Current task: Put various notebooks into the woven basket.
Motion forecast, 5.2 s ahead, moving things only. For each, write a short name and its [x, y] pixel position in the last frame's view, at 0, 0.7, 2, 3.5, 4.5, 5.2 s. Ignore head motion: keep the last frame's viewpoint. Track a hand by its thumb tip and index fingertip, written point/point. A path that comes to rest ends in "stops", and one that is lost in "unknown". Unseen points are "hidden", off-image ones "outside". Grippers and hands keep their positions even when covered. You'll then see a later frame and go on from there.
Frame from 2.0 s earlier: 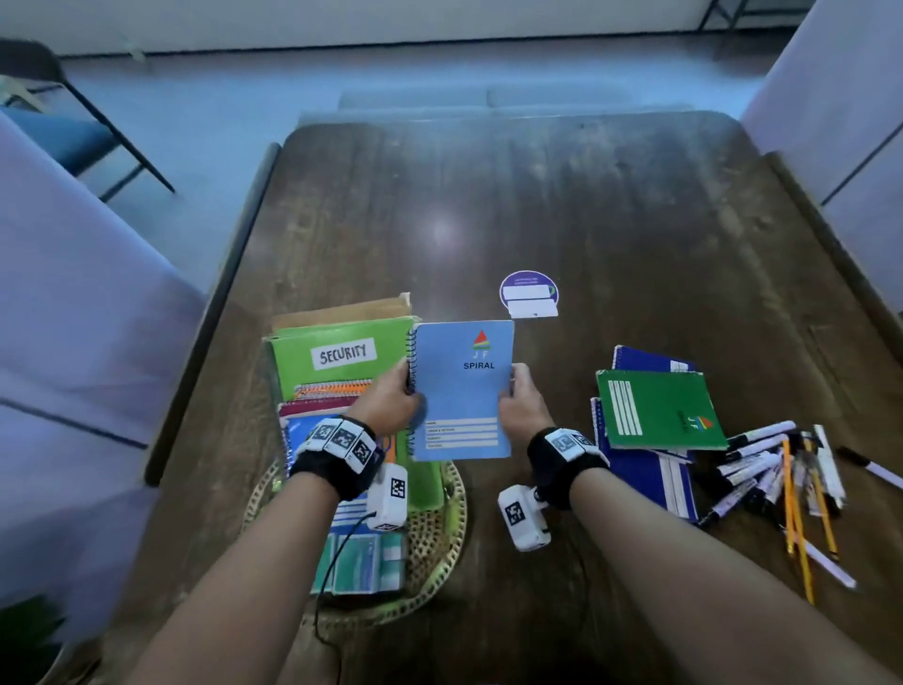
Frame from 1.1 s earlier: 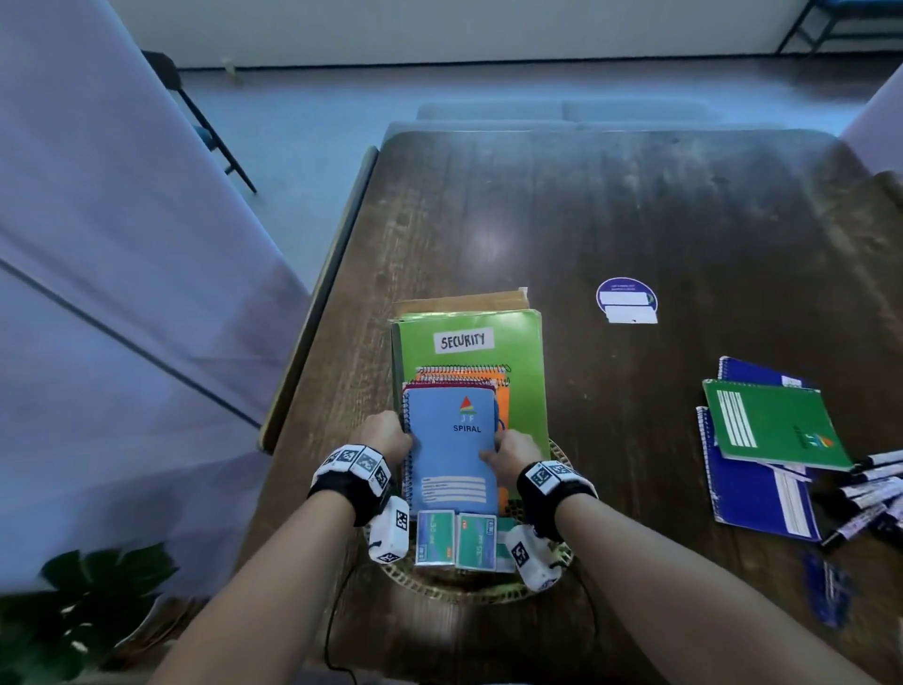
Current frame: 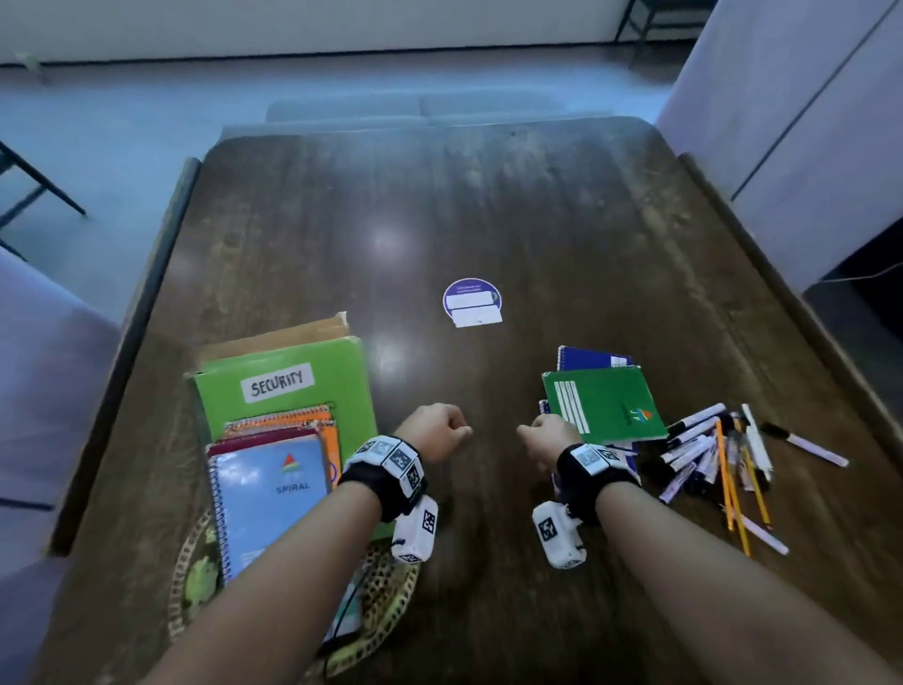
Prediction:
green spiral notebook: [605, 404] [608, 402] [511, 382] [293, 502] [285, 502] [291, 512]
brown envelope: [274, 340] [274, 340] [274, 340] [274, 340] [278, 318] [265, 334]
left hand: [469, 429]/[463, 436] [597, 386]/[582, 372] [483, 397]/[479, 375] [231, 508]/[200, 475] [241, 505]/[219, 471] [263, 458]/[257, 431]
right hand: [520, 430]/[526, 443] [647, 421]/[655, 407] [539, 380]/[546, 368] [322, 491]/[340, 463] [334, 468]/[382, 428] [344, 463]/[355, 434]

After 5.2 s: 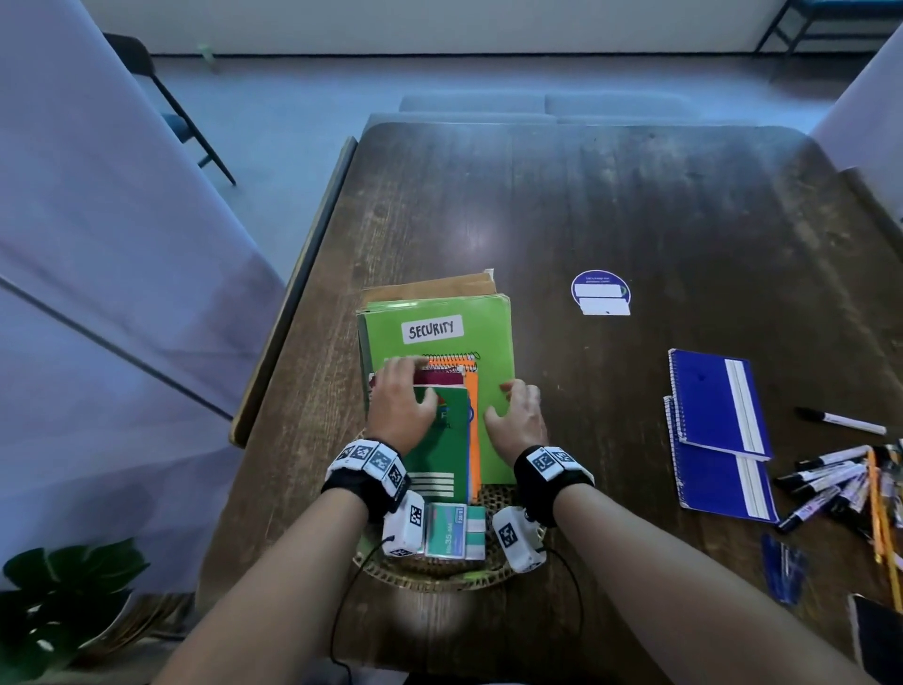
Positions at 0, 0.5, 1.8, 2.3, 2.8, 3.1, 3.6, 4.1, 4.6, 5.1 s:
dark blue spiral notebook: [718, 403] [718, 403] [721, 399] [618, 371] [459, 393] [422, 446] [425, 442] [417, 438] stops
dark blue spiral notebook: [721, 473] [721, 473] [721, 473] [721, 473] [721, 473] [721, 473] [721, 473] [721, 473] [724, 454] [702, 451]
left hand: [430, 390]/[427, 366] [608, 404]/[599, 409] [699, 401]/[688, 385] [598, 375]/[597, 361] [428, 414]/[429, 393] [387, 461]/[370, 456] [419, 442]/[406, 456] [568, 409]/[558, 415] [701, 431]/[678, 426] [683, 442]/[681, 428]
right hand: [492, 410]/[501, 387] [657, 403]/[654, 418] [765, 422]/[765, 409] [652, 385]/[651, 376] [493, 396]/[485, 379] [453, 447]/[460, 443] [467, 441]/[486, 455] [621, 405]/[625, 419] [753, 451]/[763, 446] [734, 445]/[735, 439]

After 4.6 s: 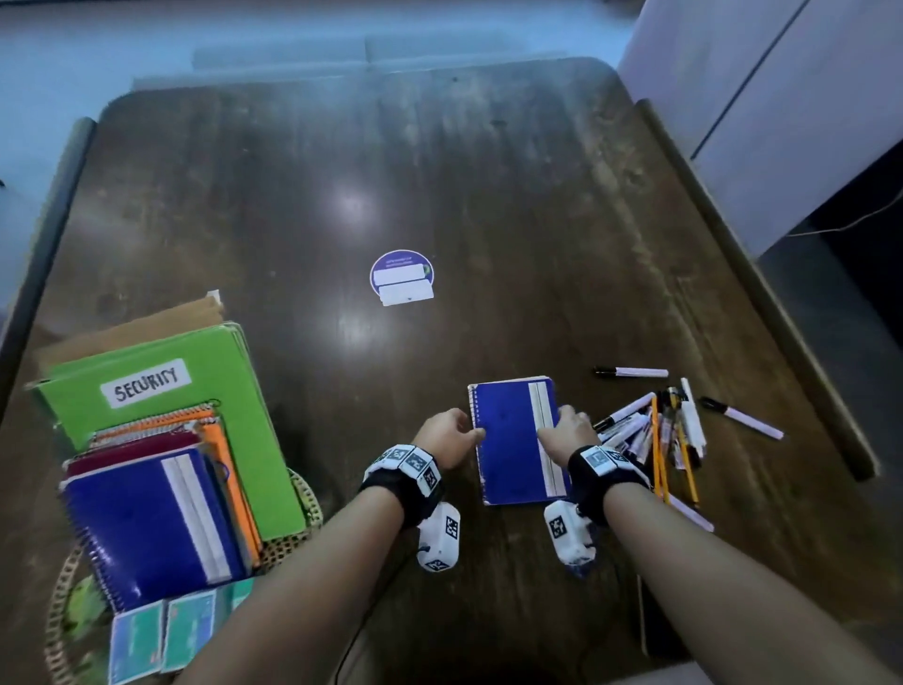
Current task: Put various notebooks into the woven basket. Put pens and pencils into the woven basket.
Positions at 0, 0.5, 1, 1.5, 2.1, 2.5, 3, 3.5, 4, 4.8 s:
dark blue spiral notebook: [518, 441] [503, 439] [474, 434] [326, 450] [182, 520] [188, 517] [176, 509] [177, 531] [205, 512] [195, 520]
green SECURITY folder: [155, 398] [155, 398] [155, 398] [155, 398] [155, 398] [153, 404] [140, 394] [132, 404] [159, 391] [154, 392]
brown envelope: [130, 333] [130, 333] [130, 333] [130, 333] [130, 333] [130, 333] [133, 305] [125, 312] [149, 307] [142, 309]
orange spiral notebook: [158, 424] [158, 424] [158, 424] [158, 424] [158, 424] [158, 426] [141, 422] [128, 431] [155, 416] [151, 415]
maroon notebook: [133, 451] [133, 451] [133, 451] [133, 451] [133, 451] [133, 448] [117, 449] [103, 463] [134, 446] [118, 451]
left hand: [484, 428]/[471, 421] [479, 436]/[480, 420] [448, 429]/[452, 416] [281, 457]/[285, 432] [107, 554]/[83, 555] [105, 515]/[101, 479] [76, 512]/[78, 464] [69, 496]/[78, 462] [93, 453]/[98, 445] [80, 472]/[47, 436]
right hand: [544, 431]/[559, 419] [530, 426]/[536, 416] [506, 422]/[504, 405] [351, 428]/[355, 423] [192, 511]/[195, 491] [183, 462]/[270, 394] [165, 468]/[255, 397] [126, 470]/[253, 404] [182, 460]/[271, 403] [181, 477]/[198, 459]

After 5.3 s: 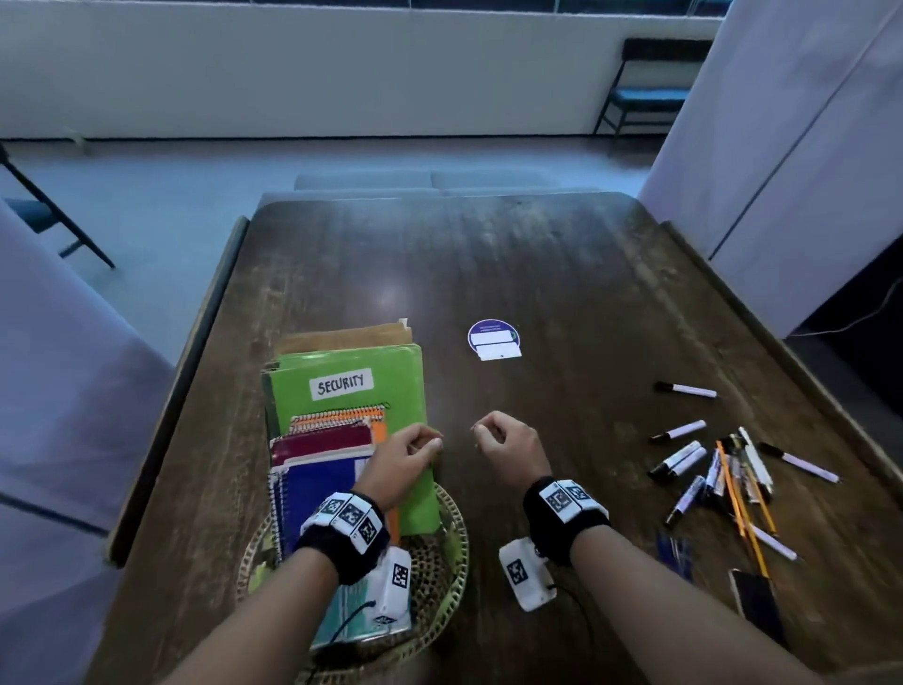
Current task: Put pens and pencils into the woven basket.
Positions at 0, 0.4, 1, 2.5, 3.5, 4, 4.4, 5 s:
dark blue spiral notebook: [322, 494] [322, 494] [322, 494] [322, 494] [322, 494] [322, 494] [322, 494] [342, 517]
round woven basket: [353, 579] [353, 579] [353, 579] [353, 579] [353, 579] [353, 579] [353, 579] [373, 573]
white marker with black cap: [686, 390] [686, 390] [686, 390] [627, 443] [526, 457] [399, 508] [404, 519] [536, 495]
white marker with black cap: [679, 431] [679, 431] [679, 431] [647, 455] [559, 463] [432, 506] [413, 525] [547, 494]
left hand: [440, 441]/[443, 444] [595, 436]/[593, 443] [709, 396]/[709, 400] [652, 439]/[642, 427] [571, 438]/[559, 430] [414, 494]/[405, 492] [406, 495]/[402, 494] [290, 515]/[284, 521]
right hand: [478, 430]/[477, 439] [657, 429]/[657, 453] [726, 407]/[727, 415] [666, 429]/[662, 419] [584, 435]/[579, 429] [440, 488]/[443, 483] [420, 501]/[417, 480] [438, 519]/[451, 496]

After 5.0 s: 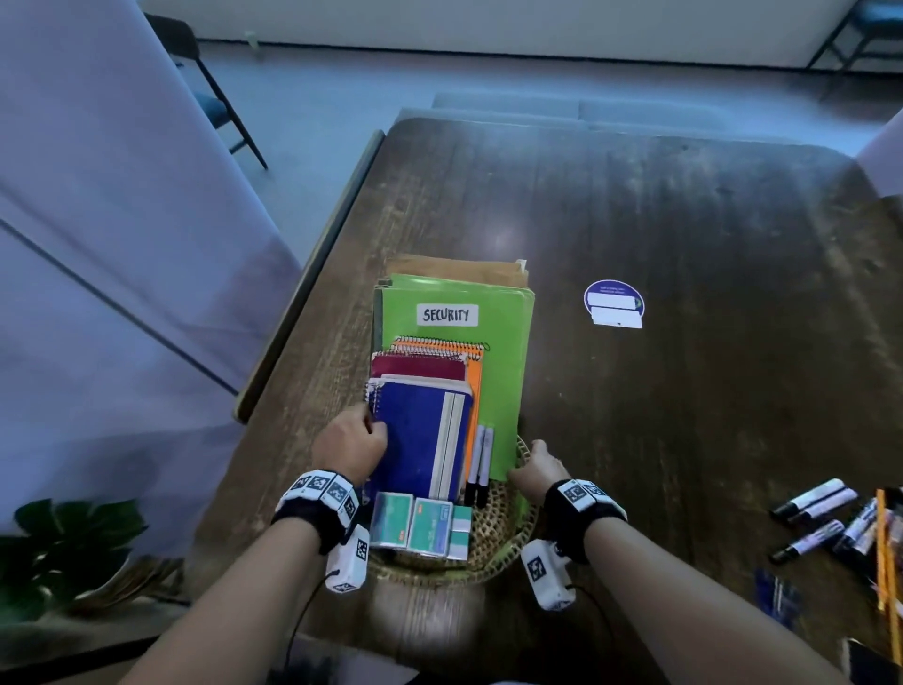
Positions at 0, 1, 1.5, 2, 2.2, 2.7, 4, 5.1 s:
dark blue spiral notebook: [420, 441] [632, 459] stops
maroon notebook: [419, 367] [640, 386] stops
round woven basket: [440, 501] [548, 517] [639, 523] [663, 528] stops
white marker with black cap: [808, 497] [808, 497] [808, 497] [808, 497] [808, 497] [808, 497] [715, 470] [683, 474]
white marker with black cap: [823, 507] [823, 507] [823, 507] [823, 507] [823, 507] [842, 506] [777, 484] [815, 504]
left hand: [376, 426]/[370, 430] [459, 472]/[450, 459] [548, 475]/[535, 463] [701, 473]/[711, 472] [819, 492]/[821, 497] [793, 506]/[778, 499] [750, 479]/[734, 482] [745, 498]/[716, 496]
right hand: [511, 472]/[529, 453] [652, 509]/[645, 499] [753, 515]/[732, 481] [873, 524]/[854, 523] [890, 523]/[892, 535] [849, 509]/[843, 529] [755, 480]/[761, 485] [773, 500]/[766, 500]

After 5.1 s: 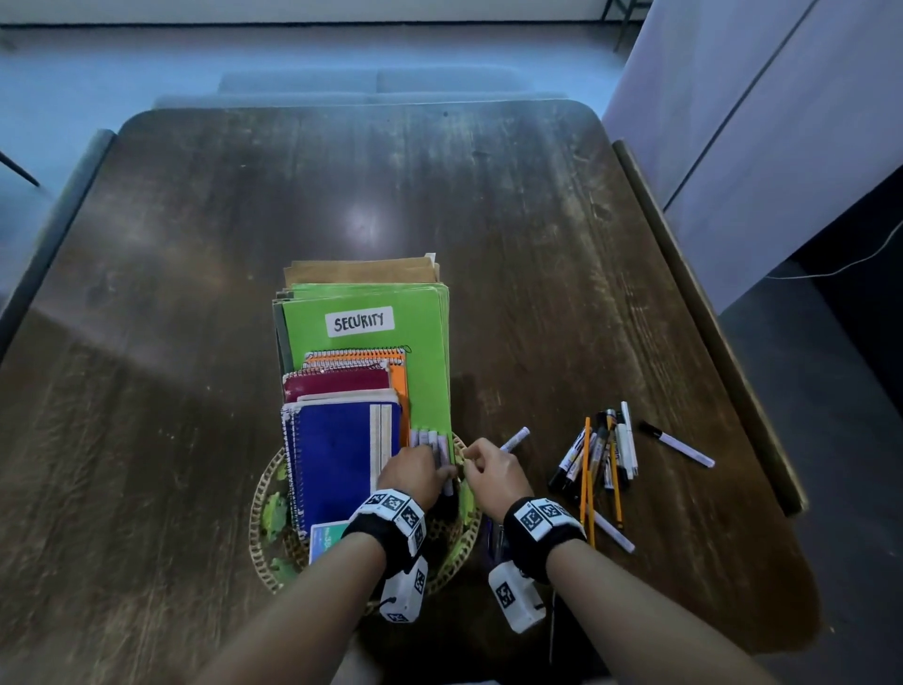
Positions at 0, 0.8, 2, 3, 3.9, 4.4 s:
white marker with black cap: [433, 446] [439, 467] stops
white printed marker with black cap: [511, 443] [500, 419] [439, 432] [415, 459] [424, 458] [424, 458]
white printed marker with black cap: [569, 458] [558, 439] [470, 433] [425, 463] [441, 470] [441, 470]
left hand: [452, 463]/[433, 468] [504, 420]/[493, 416] [447, 434]/[442, 428] [400, 470]/[392, 481] [567, 455]/[559, 456] [621, 443]/[615, 438]
right hand: [468, 461]/[466, 462] [551, 449]/[562, 449] [466, 442]/[474, 439] [432, 482]/[428, 467] [623, 445]/[620, 453] [638, 446]/[638, 447]

